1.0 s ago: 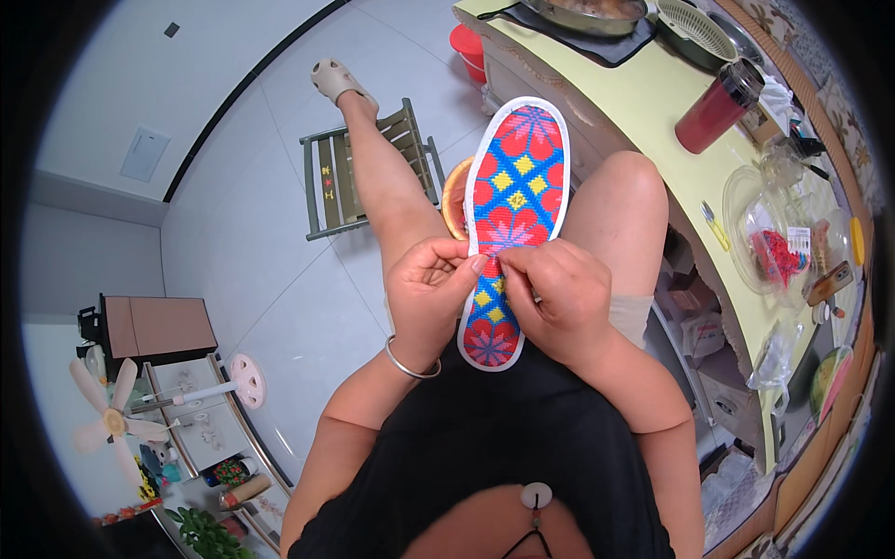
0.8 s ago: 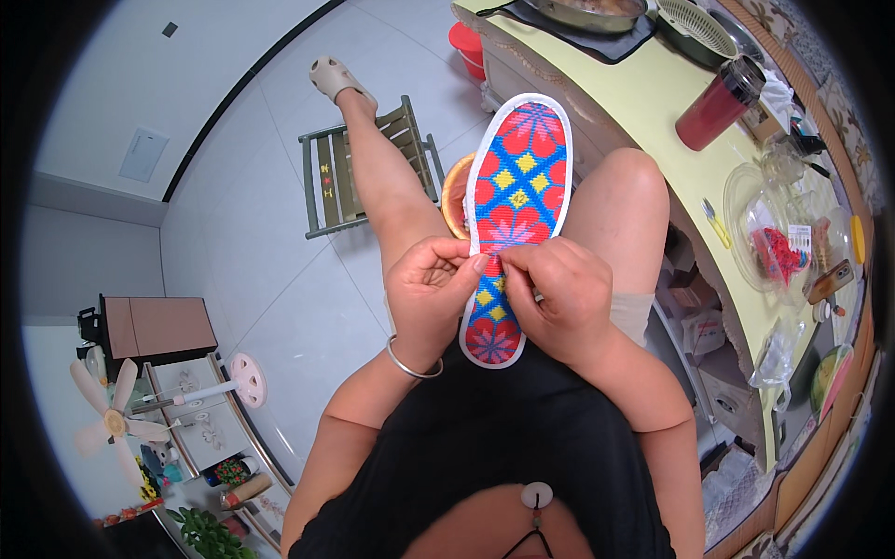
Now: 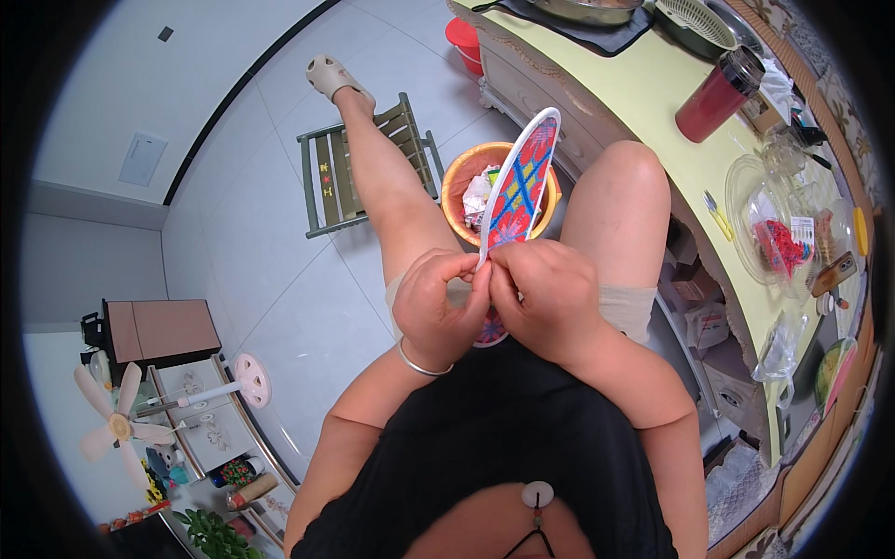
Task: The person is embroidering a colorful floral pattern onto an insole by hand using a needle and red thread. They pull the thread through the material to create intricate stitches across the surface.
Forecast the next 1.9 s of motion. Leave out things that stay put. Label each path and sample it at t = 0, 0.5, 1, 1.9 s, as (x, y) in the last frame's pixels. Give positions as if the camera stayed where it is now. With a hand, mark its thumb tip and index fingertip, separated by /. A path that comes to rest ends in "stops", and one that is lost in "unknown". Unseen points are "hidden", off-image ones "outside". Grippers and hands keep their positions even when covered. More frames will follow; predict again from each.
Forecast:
colorful embroidered insole: (512, 224) (501, 219) (544, 246) (381, 241)
left hand: (485, 262)/(470, 261) (466, 264)/(448, 251) (497, 269)/(497, 260) (427, 246)/(423, 268)
right hand: (503, 264)/(508, 263) (553, 232)/(554, 225) (538, 219)/(517, 208) (500, 252)/(497, 244)

